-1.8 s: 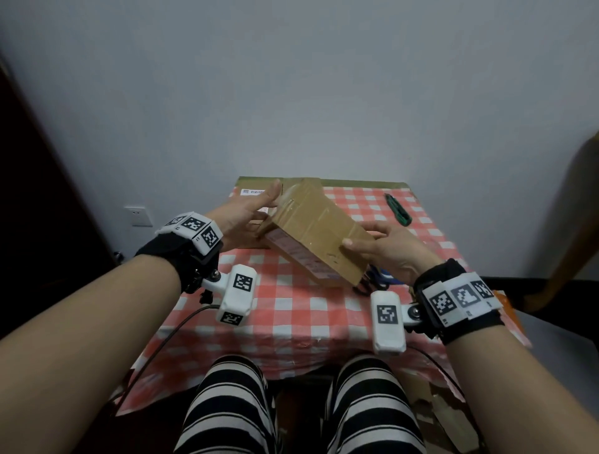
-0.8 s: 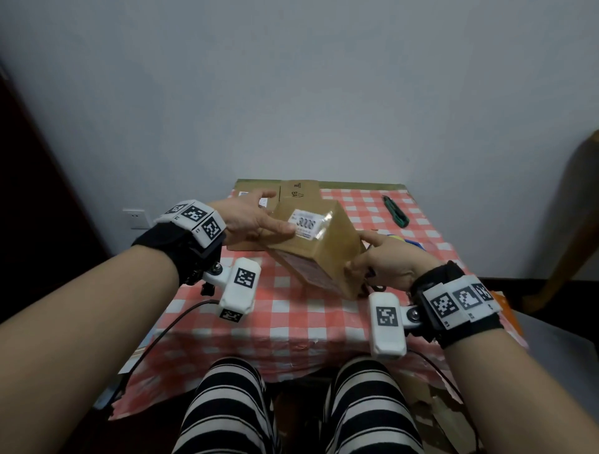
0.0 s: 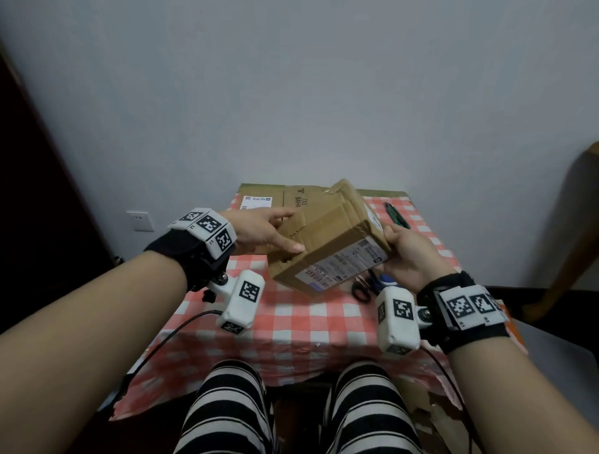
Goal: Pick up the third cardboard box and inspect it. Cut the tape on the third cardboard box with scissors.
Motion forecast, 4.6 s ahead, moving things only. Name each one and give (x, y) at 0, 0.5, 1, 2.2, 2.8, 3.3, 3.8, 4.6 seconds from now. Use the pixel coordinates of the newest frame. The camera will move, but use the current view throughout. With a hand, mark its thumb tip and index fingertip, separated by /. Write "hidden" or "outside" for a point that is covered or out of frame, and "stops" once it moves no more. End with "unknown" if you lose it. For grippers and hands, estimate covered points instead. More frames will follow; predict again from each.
small taped cardboard box with 3008 sticker: (329, 239) (319, 247) (318, 278) (331, 247) (321, 279) (308, 283) stops
black-handled scissors: (364, 285) (364, 285) (364, 285) (364, 285) (364, 285) (363, 289) (358, 292) (359, 297)
left hand: (301, 252)/(310, 220) (301, 234)/(290, 233) (292, 253)/(289, 256) (301, 217)/(304, 223) (317, 254)/(307, 223) (302, 266)/(295, 226) (302, 269)/(304, 232) (302, 270)/(315, 240)
right hand: (382, 237)/(371, 224) (364, 221)/(352, 234) (331, 262)/(335, 242) (383, 214)/(350, 243) (371, 265)/(353, 255) (367, 289)/(350, 287) (359, 297)/(371, 298) (360, 300)/(381, 300)

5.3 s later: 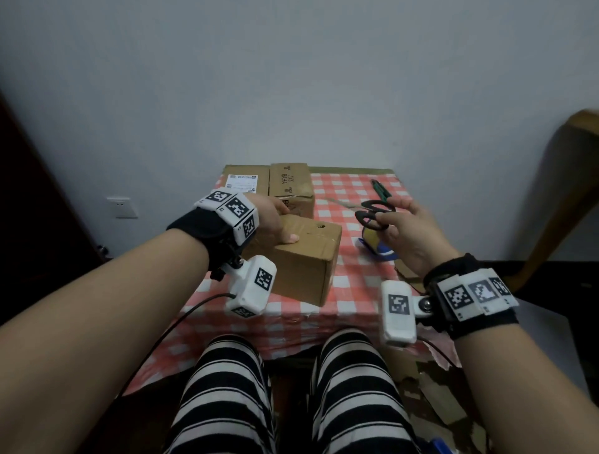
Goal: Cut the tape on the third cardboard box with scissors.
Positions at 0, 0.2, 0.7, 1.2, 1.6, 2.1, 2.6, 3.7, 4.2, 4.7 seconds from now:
black-handled scissors: (365, 210) (365, 217) (339, 211) (339, 214) (354, 204) (390, 207) (370, 210) (355, 217) (360, 225) (359, 227)
left hand: (299, 234)/(288, 208) (316, 223)/(306, 199) (315, 219)/(309, 224) (313, 220)/(311, 224) (315, 259)/(312, 212) (324, 257)/(308, 211) (335, 274)/(308, 220) (331, 260)/(307, 216) stops
right hand: (377, 217)/(383, 202) (379, 222)/(380, 206) (358, 212)/(351, 205) (344, 204)/(336, 206) (359, 196)/(349, 197) (396, 191)/(390, 197) (369, 195)/(362, 202) (353, 200)/(348, 205) (365, 208)/(355, 210) (362, 215)/(353, 217)

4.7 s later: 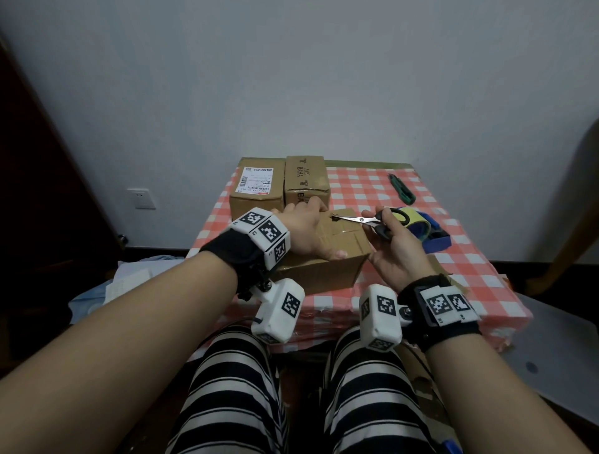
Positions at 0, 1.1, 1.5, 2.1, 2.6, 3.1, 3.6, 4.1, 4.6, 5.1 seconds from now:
small taped cardboard box with 3008 sticker: (321, 249) (320, 249) (311, 246) (310, 252) (316, 264) (322, 255) (318, 234) (315, 243) stops
black-handled scissors: (376, 221) (375, 221) (398, 215) (389, 209) (372, 206) (370, 195) (362, 198) (352, 212) (336, 209) (343, 224)
left hand: (346, 254)/(323, 211) (346, 254)/(322, 212) (340, 238)/(300, 207) (293, 228)/(273, 219) (312, 237)/(270, 226) (293, 242)/(297, 209) (295, 254)/(284, 201) (303, 267)/(284, 216) stops
right hand: (380, 209)/(370, 211) (377, 210)/(369, 211) (401, 203)/(390, 207) (391, 194)/(386, 198) (368, 195)/(367, 195) (368, 190)/(365, 187) (362, 190)/(362, 188) (348, 210)/(346, 205) (330, 205)/(328, 198) (338, 218)/(338, 207)

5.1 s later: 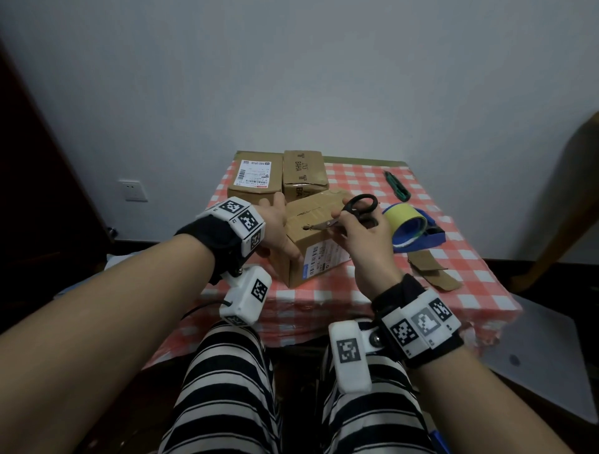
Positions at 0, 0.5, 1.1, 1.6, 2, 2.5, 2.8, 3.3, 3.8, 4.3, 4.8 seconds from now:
black-handled scissors: (345, 218) (349, 224) (348, 226) (347, 226) (346, 226) (346, 226) (347, 225) (342, 205) (345, 212) (347, 223) (353, 223)
right hand: (340, 212)/(341, 201) (347, 217)/(345, 206) (347, 220)/(348, 214) (347, 225)/(351, 218) (347, 225)/(349, 219) (346, 227)/(349, 219) (348, 225)/(352, 217) (345, 200)/(350, 189) (347, 209)/(348, 199) (350, 223)/(347, 215) (354, 223)/(351, 218)

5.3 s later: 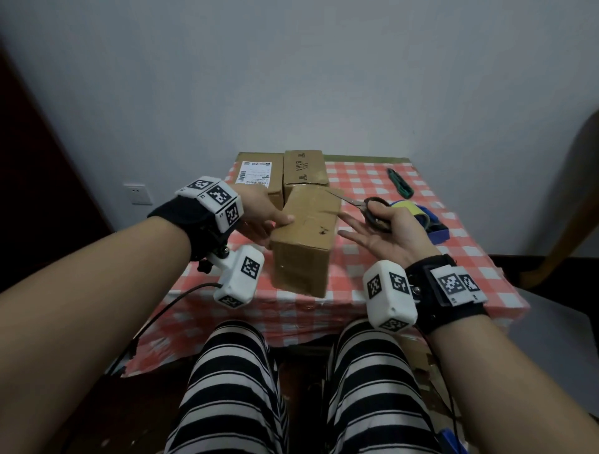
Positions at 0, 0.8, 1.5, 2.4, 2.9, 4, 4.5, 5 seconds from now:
small taped cardboard box with 3008 sticker: (306, 240) (321, 239) (331, 249) (322, 250) (320, 242) stops
black-handled scissors: (365, 208) (374, 212) (401, 203) (401, 201) (406, 208) (380, 212) (374, 217) (373, 225)
left hand: (294, 220)/(278, 225) (315, 227)/(314, 212) (338, 231)/(332, 199) (338, 243)/(311, 206) (348, 246)/(310, 201) (349, 252)/(317, 209) (346, 248)/(314, 206) (346, 247)/(314, 207)
right hand: (360, 212)/(358, 207) (370, 210)/(369, 207) (398, 205)/(400, 201) (400, 199)/(401, 196) (407, 202)/(407, 207) (380, 200)/(388, 197) (378, 205)/(385, 203) (378, 215)/(382, 216)

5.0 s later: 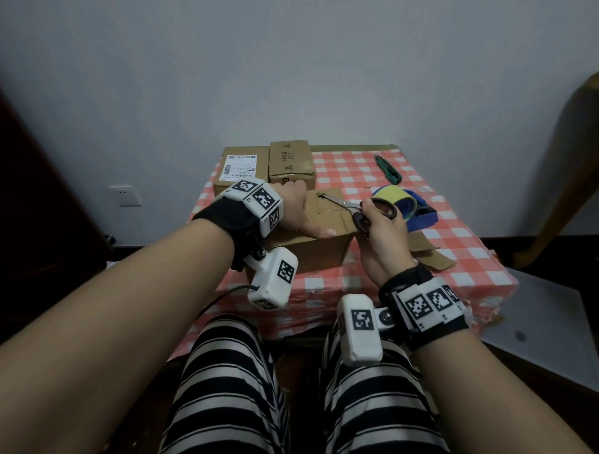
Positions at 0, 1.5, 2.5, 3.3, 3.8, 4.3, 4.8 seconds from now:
black-handled scissors: (358, 210) (365, 208) (366, 198) (365, 186) (366, 194) (360, 206) (390, 191)
left hand: (332, 233)/(298, 195) (335, 240)/(301, 199) (338, 245)/(304, 201) (338, 245)/(304, 201) (339, 247)/(305, 204) (339, 246)/(305, 206) (313, 261)/(310, 193)
right hand: (363, 200)/(367, 200) (365, 199)/(367, 202) (364, 189)/(370, 189) (361, 178)/(364, 172) (364, 187)/(370, 186) (359, 198)/(358, 198) (390, 182)/(388, 181)

